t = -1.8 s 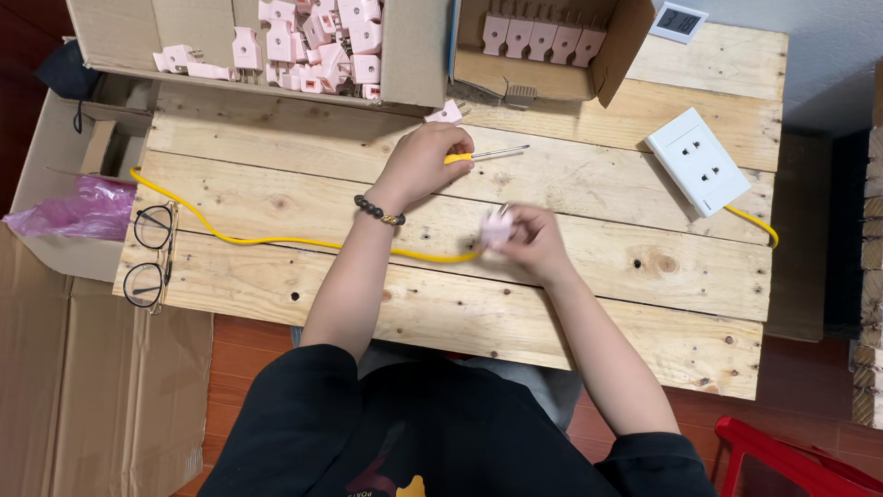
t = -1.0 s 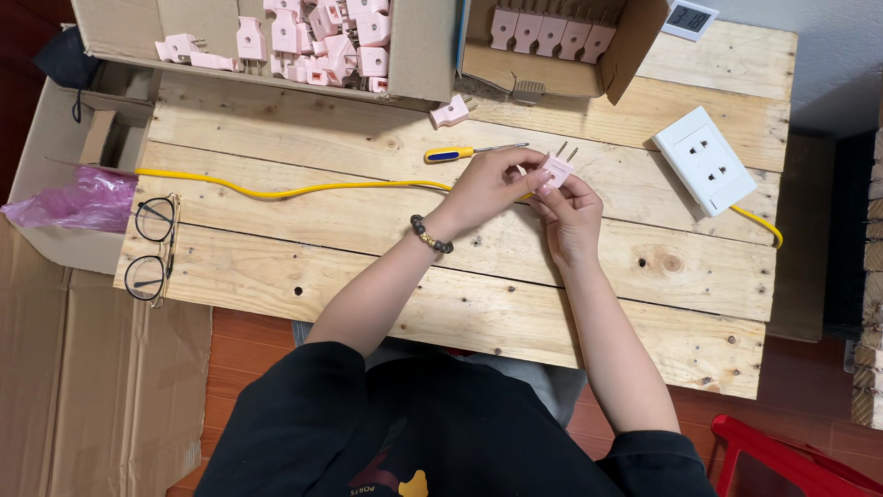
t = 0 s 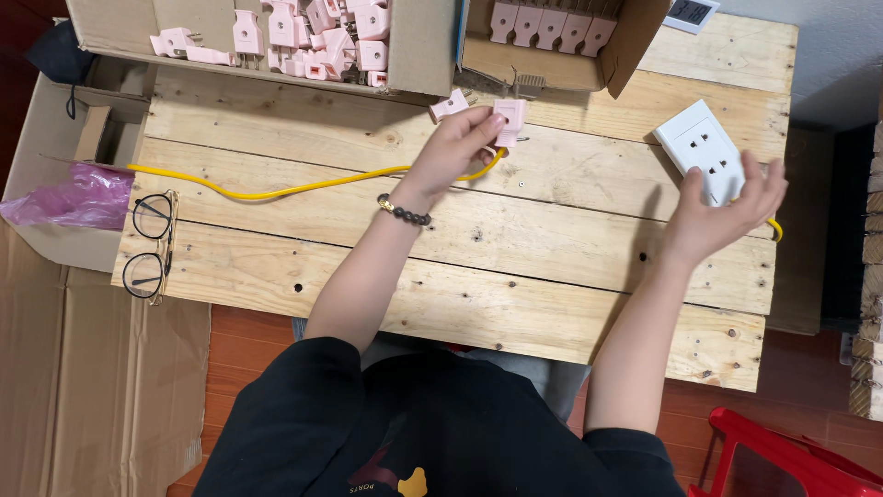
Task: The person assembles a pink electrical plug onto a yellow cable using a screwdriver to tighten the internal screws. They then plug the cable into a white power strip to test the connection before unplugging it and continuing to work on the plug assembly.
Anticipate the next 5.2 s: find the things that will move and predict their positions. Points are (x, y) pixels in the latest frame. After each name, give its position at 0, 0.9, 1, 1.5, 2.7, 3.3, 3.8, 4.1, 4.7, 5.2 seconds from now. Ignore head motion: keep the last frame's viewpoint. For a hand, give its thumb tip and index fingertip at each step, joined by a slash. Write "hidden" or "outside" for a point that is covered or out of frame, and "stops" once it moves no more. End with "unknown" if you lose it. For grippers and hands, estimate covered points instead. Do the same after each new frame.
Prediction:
pink plug on yellow cable: (508, 121) (486, 98) (475, 87) (393, 65) (526, 193) (497, 224) (548, 175) (558, 166) (547, 166) (558, 176)
pink plug without cable: (450, 105) (450, 105) (450, 105) (450, 105) (450, 105) (419, 128) (434, 128) stops
left hand: (503, 120)/(508, 133) (475, 99)/(496, 97) (461, 90)/(484, 88) (373, 70)/(402, 75) (466, 151)/(472, 137) (420, 141)/(417, 126) (533, 133)/(531, 140) (546, 172)/(551, 160) (533, 191)/(556, 158) (546, 200)/(568, 163)
right hand: (702, 169)/(747, 144) (715, 145)/(746, 144) (701, 149)/(739, 147) (673, 167)/(724, 149) (519, 191)/(510, 188) (493, 228)/(491, 225) (547, 174)/(537, 170) (555, 172)/(550, 162) (557, 176)/(545, 159) (544, 180)/(548, 161)

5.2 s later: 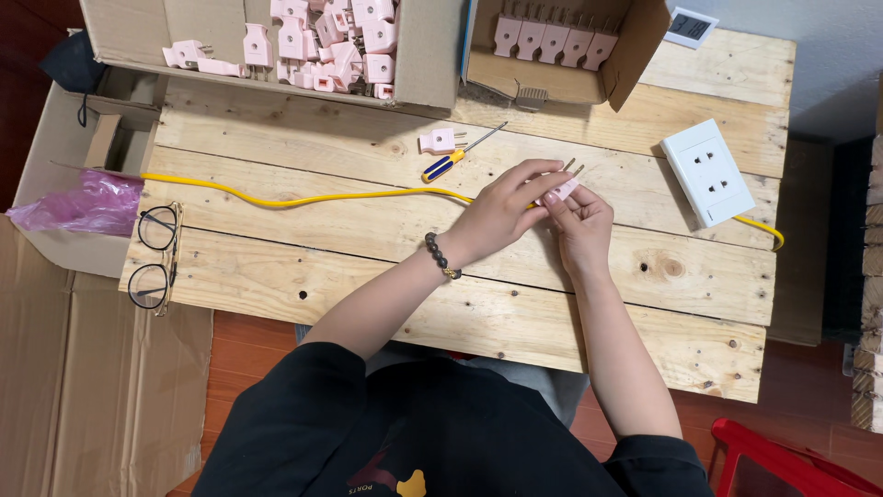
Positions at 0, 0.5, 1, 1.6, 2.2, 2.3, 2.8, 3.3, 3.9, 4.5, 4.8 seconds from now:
pink plug on yellow cable: (561, 188) (555, 192) (491, 265) (507, 224) (548, 187) (547, 187) (551, 190) (550, 187) (555, 184) (564, 180) (566, 182)
left hand: (549, 212)/(571, 176) (553, 198)/(566, 174) (531, 199)/(528, 198) (524, 175)/(515, 187) (546, 173)/(555, 175) (541, 173)/(550, 177) (558, 130)/(562, 128) (553, 104)/(554, 107) (559, 114)/(561, 116) (573, 118)/(572, 116) (556, 183)/(566, 172)
right hand: (548, 191)/(551, 173) (540, 206)/(548, 185) (484, 287)/(490, 264) (494, 239)/(497, 220) (533, 193)/(546, 174) (532, 192)/(544, 175) (535, 200)/(543, 187) (537, 196)/(544, 190) (540, 192)/(547, 188) (549, 186)/(555, 182) (546, 183)/(554, 176)

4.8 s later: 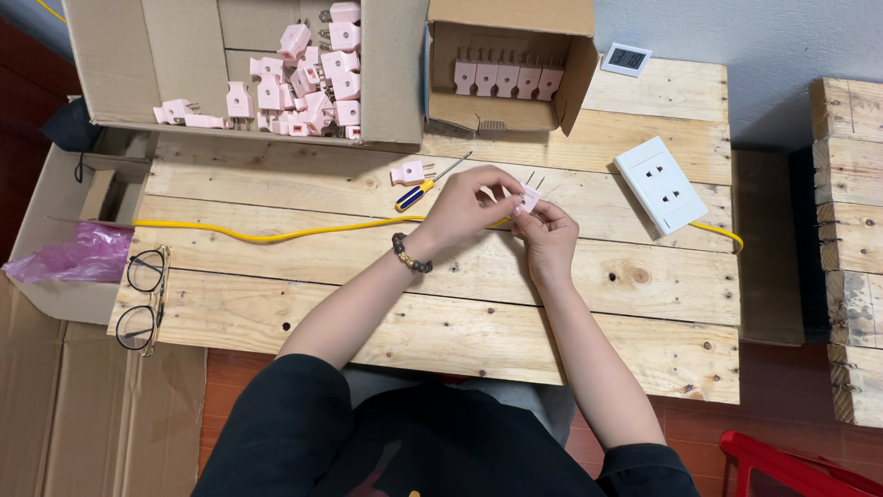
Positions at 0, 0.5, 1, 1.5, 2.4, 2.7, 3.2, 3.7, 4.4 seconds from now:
yellow and blue screwdriver: (428, 185) (428, 185) (434, 185) (436, 200) (469, 232) (473, 230) hidden hidden hidden
left hand: (516, 202)/(523, 190) (517, 205)/(511, 172) (416, 206)/(419, 186) (437, 212)/(441, 193) (473, 236)/(470, 230) (483, 234)/(469, 228) (516, 233)/(519, 223) (512, 214)/(518, 208) (521, 227)/(514, 226)

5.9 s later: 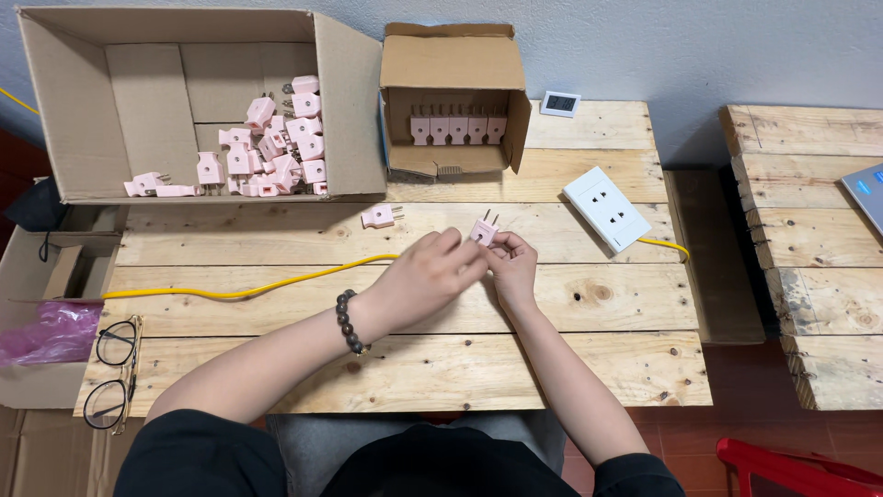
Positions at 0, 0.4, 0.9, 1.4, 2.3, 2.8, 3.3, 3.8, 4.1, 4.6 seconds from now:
pink plug on yellow cable: (481, 235) (482, 236) (482, 235) (486, 232) (479, 275) (473, 273) (451, 259) (450, 238) (450, 236) (431, 242)
yellow and blue screwdriver: hidden hidden (458, 242) (438, 211) stops
white power strip: (607, 208) (607, 208) (607, 208) (607, 208) (607, 208) (607, 208) (483, 248) (467, 251) (470, 248) (450, 245)
left hand: (473, 268)/(478, 263) (478, 262)/(475, 259) (460, 250)/(464, 251) (430, 217)/(430, 209) (474, 291)/(482, 267) (470, 287)/(468, 267) (448, 276)/(448, 249) (453, 245)/(455, 221) (453, 248)/(457, 223) (443, 278)/(427, 208)
right hand: (474, 242)/(482, 239) (472, 246)/(482, 240) (472, 246)/(481, 241) (479, 240)/(482, 222) (479, 258)/(477, 278) (584, 227)/(643, 189) (489, 283)/(489, 220) (469, 282)/(470, 221) (467, 283)/(472, 225) (449, 280)/(460, 212)

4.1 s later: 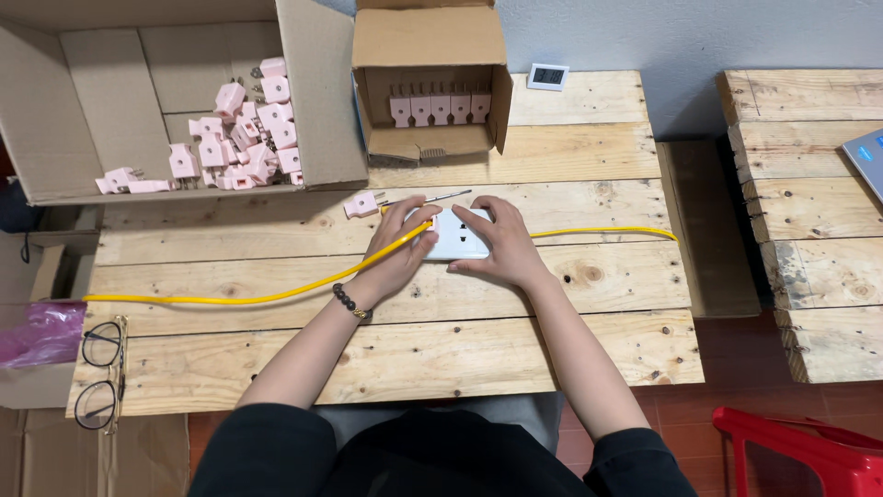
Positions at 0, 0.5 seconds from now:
pink plug on yellow cable: (432, 222) (414, 229)
white power strip: (454, 233) (437, 227)
left hand: (435, 235)/(439, 209) (427, 266)/(407, 194)
right hand: (452, 270)/(455, 209) (434, 267)/(442, 198)

